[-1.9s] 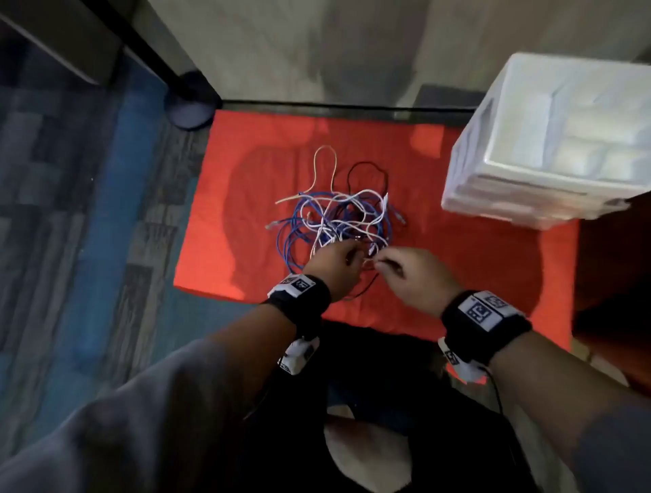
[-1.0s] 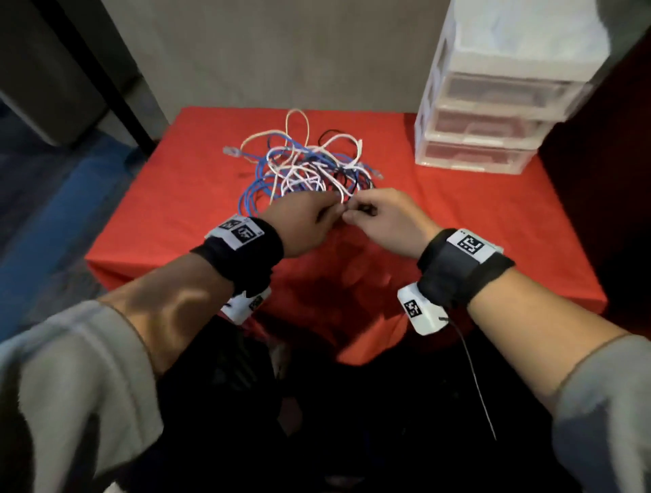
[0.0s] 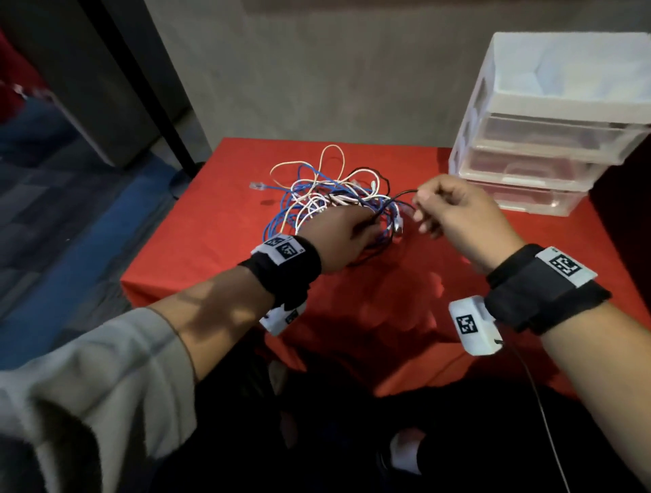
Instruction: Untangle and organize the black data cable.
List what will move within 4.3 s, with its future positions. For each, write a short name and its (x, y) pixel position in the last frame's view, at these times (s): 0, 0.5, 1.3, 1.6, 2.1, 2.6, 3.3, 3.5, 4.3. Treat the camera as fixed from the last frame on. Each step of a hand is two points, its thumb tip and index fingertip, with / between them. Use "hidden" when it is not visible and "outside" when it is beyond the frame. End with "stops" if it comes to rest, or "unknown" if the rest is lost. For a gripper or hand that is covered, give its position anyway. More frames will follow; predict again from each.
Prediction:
black data cable: (392, 201) (396, 213) (397, 236) (394, 259) (420, 196) (423, 156) (483, 183) (512, 140) (366, 130)
white data cable: (320, 201) (320, 201) (348, 228) (356, 243) (328, 226) (323, 230) (329, 239) (317, 236) (297, 230)
blue network cable: (315, 208) (315, 208) (353, 235) (345, 240) (342, 231) (342, 232) (362, 220) (353, 206) (321, 201)
left hand: (375, 228)/(365, 234) (388, 211)/(396, 212) (356, 186)/(373, 187) (407, 195)/(397, 220) (365, 169)/(349, 183) (355, 178)/(343, 190) (386, 145)/(369, 162) (359, 144)/(350, 161) (333, 126)/(314, 143)
right hand: (420, 196)/(418, 205) (389, 221)/(390, 205) (393, 192)/(388, 209) (412, 211)/(403, 206) (471, 196)/(465, 179) (472, 146)/(465, 164) (453, 80)/(447, 100) (525, 10)/(510, 42) (376, 141)/(381, 138)

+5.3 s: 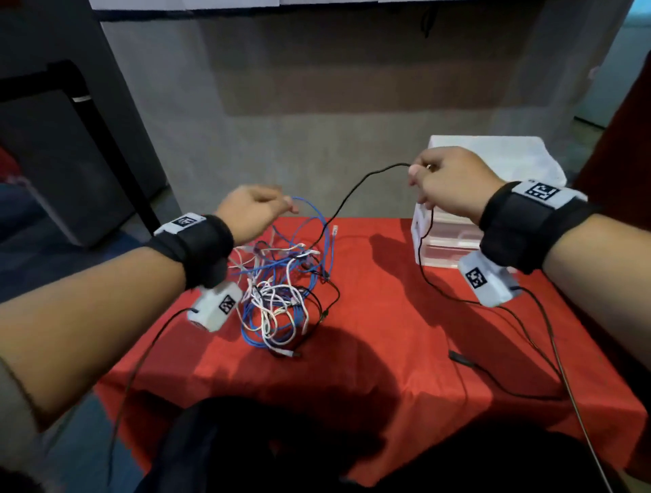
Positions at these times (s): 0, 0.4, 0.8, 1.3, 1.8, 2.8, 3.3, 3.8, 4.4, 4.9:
black data cable: (419, 239) (399, 190) (424, 197) (417, 226) (375, 275) (377, 283) (375, 289) (375, 288) (375, 264) (403, 254)
white data cable: (273, 300) (278, 310) (276, 307) (276, 303) (279, 302) (284, 309) (281, 316) (274, 304) (273, 296) (266, 294)
blue network cable: (287, 274) (304, 274) (298, 280) (286, 283) (290, 290) (295, 275) (298, 284) (285, 276) (285, 266) (280, 268)
left hand: (290, 203)/(294, 206) (309, 255)/(305, 255) (314, 233)/(308, 244) (296, 212)/(289, 216) (331, 216)/(326, 206) (306, 237)/(293, 219) (313, 266)/(299, 271) (288, 218)/(285, 222) (269, 205)/(264, 205) (259, 219)/(247, 225)
right hand: (418, 166)/(414, 184) (433, 69)/(425, 94) (469, 120)/(457, 140) (428, 186)/(432, 205) (342, 214)/(340, 216) (345, 223)/(348, 242) (354, 243)/(353, 262) (348, 231)/(361, 252) (344, 193)/(363, 214) (381, 183)/(393, 204)

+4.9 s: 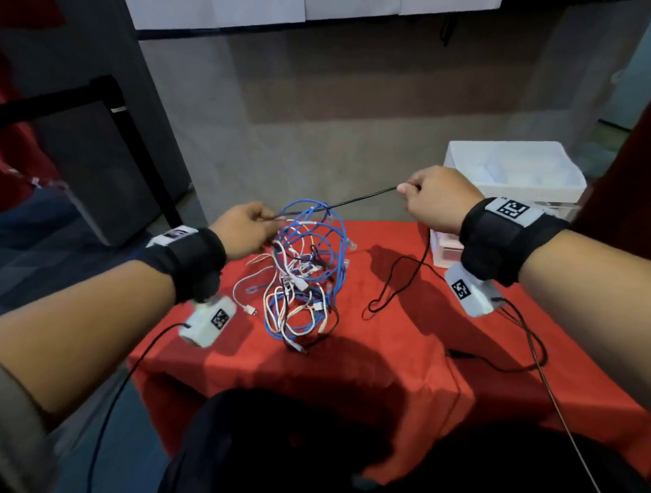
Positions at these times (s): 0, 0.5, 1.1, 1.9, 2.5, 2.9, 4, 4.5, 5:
black data cable: (423, 254) (430, 257) (446, 264) (407, 279) (413, 283) (437, 280) (517, 268) (471, 310) (479, 299)
black data cable: (321, 333) (316, 339) (316, 339) (316, 339) (316, 339) (316, 339) (313, 342) stops
white data cable: (293, 290) (297, 290) (297, 290) (297, 290) (297, 290) (297, 290) (304, 298) (324, 301) (324, 301)
blue network cable: (310, 264) (316, 274) (316, 274) (316, 274) (316, 274) (316, 274) (325, 279) (343, 276) (343, 276)
left hand: (286, 220)/(276, 226) (282, 214)/(267, 242) (293, 229)/(282, 249) (265, 256)/(279, 263) (270, 238)/(284, 238) (261, 230)/(260, 241) (319, 245)/(307, 245) (306, 238)/(308, 225) (320, 282)/(322, 282)
right hand: (402, 187)/(413, 207) (421, 190)/(433, 211) (439, 179)/(444, 201) (386, 225)/(396, 244) (397, 236)/(407, 257) (422, 215)/(422, 231) (559, 115)/(539, 135) (492, 269)/(490, 238) (497, 338)/(485, 305)

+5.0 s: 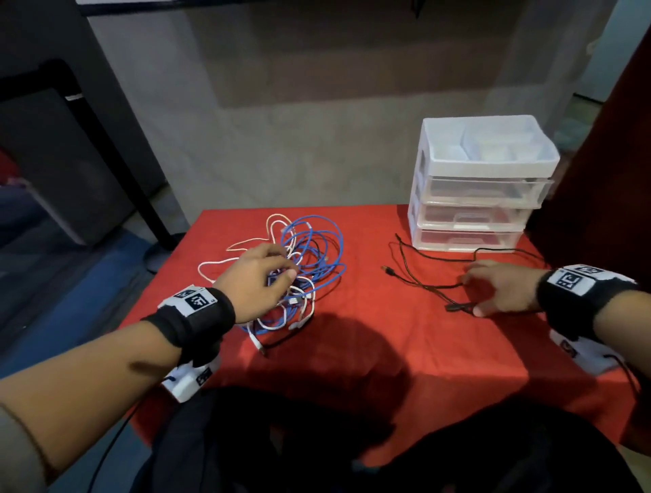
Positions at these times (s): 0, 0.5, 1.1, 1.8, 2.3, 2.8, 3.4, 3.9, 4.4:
black data cable: (456, 280) (424, 292) stops
black data cable: (285, 335) (280, 336) (252, 325) (277, 198) (411, 99) (402, 189) (482, 242) (408, 314) (408, 314)
white data cable: (290, 297) (276, 300) (255, 297) (254, 283) stops
thin white data cable: (254, 242) (271, 228) (231, 236) hidden hidden (226, 260) stops
blue network cable: (307, 264) (299, 265) (278, 263) stops
left hand: (291, 272)/(295, 272) (303, 248)/(295, 255) (261, 271)/(255, 270) (293, 207)/(301, 195) (240, 189)/(247, 208) (369, 277)/(373, 248) (404, 259)/(407, 260) (270, 212)/(267, 212) (225, 302)/(230, 294)
right hand: (474, 318)/(462, 285) (354, 279)/(356, 274) (321, 306)/(319, 310) (299, 188)/(303, 189) (464, 79)/(466, 88) (463, 61)/(456, 63) (543, 185)/(534, 189) (417, 257)/(429, 268) (294, 333)/(295, 322)

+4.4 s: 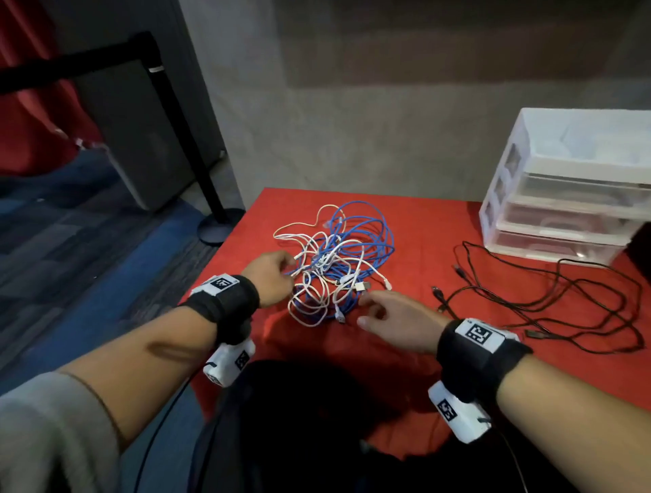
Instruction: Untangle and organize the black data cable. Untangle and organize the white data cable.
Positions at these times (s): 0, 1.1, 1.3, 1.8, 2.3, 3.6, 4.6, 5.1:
white data cable: (323, 272) (363, 282) (391, 253) (464, 214) (446, 253) (540, 217) (567, 256) (575, 184)
white data cable: (313, 285) (346, 306) (368, 302) (356, 271) (377, 250) (334, 227) stops
thin white data cable: (305, 232) (305, 232) (305, 232) (341, 307) (372, 293) (344, 308) stops
blue network cable: (351, 254) (351, 254) (351, 254) (349, 287) (357, 281) stops
left hand: (291, 280)/(294, 272) (379, 245)/(396, 244) (379, 232)/(376, 239) (351, 237)/(342, 249) (436, 192)/(421, 197) (483, 186)/(488, 205) (411, 184)/(417, 195) (382, 245)/(386, 240)
right hand: (358, 321)/(358, 310) (360, 270)/(366, 277) (387, 259)/(376, 272) (579, 189)/(562, 207) (437, 200)/(436, 193) (556, 111)/(535, 148) (565, 219)/(574, 243) (585, 170)/(572, 189)

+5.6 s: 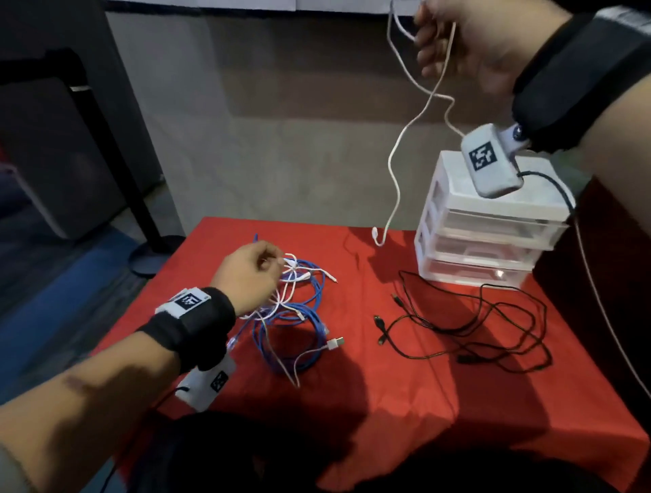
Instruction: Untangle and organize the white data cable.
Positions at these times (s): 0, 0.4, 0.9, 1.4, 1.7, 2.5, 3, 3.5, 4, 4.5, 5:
white data cable: (422, 102) (368, 264) (376, 278) stops
white data cable: (290, 276) (278, 276) (265, 243) (329, 237) (372, 187) (302, 188) (364, 223) (372, 255) (374, 267) stops
thin white data cable: (280, 341) (280, 341) (280, 341) (280, 341) (280, 341) (280, 341) (280, 341) (280, 341) (234, 292) (242, 298) (257, 235)
left hand: (279, 259)/(281, 261) (274, 277)/(272, 273) (261, 222)/(261, 222) (318, 226)/(317, 229) (283, 277)/(273, 292) (222, 145)/(239, 159) (341, 184)/(347, 175) (289, 329)/(291, 319) (256, 321)/(238, 326) (283, 340)/(275, 342) (233, 243)/(219, 263)
right hand: (427, 15)/(419, 25) (381, 251)/(377, 256) (359, 223)/(360, 227) (348, 210)/(351, 216) (489, 108)/(501, 104) (413, 200)/(413, 212) (387, 171)/(380, 186) (369, 275)/(375, 264) (344, 285)/(352, 283) (299, 345)/(291, 324) (467, 222)/(472, 235)

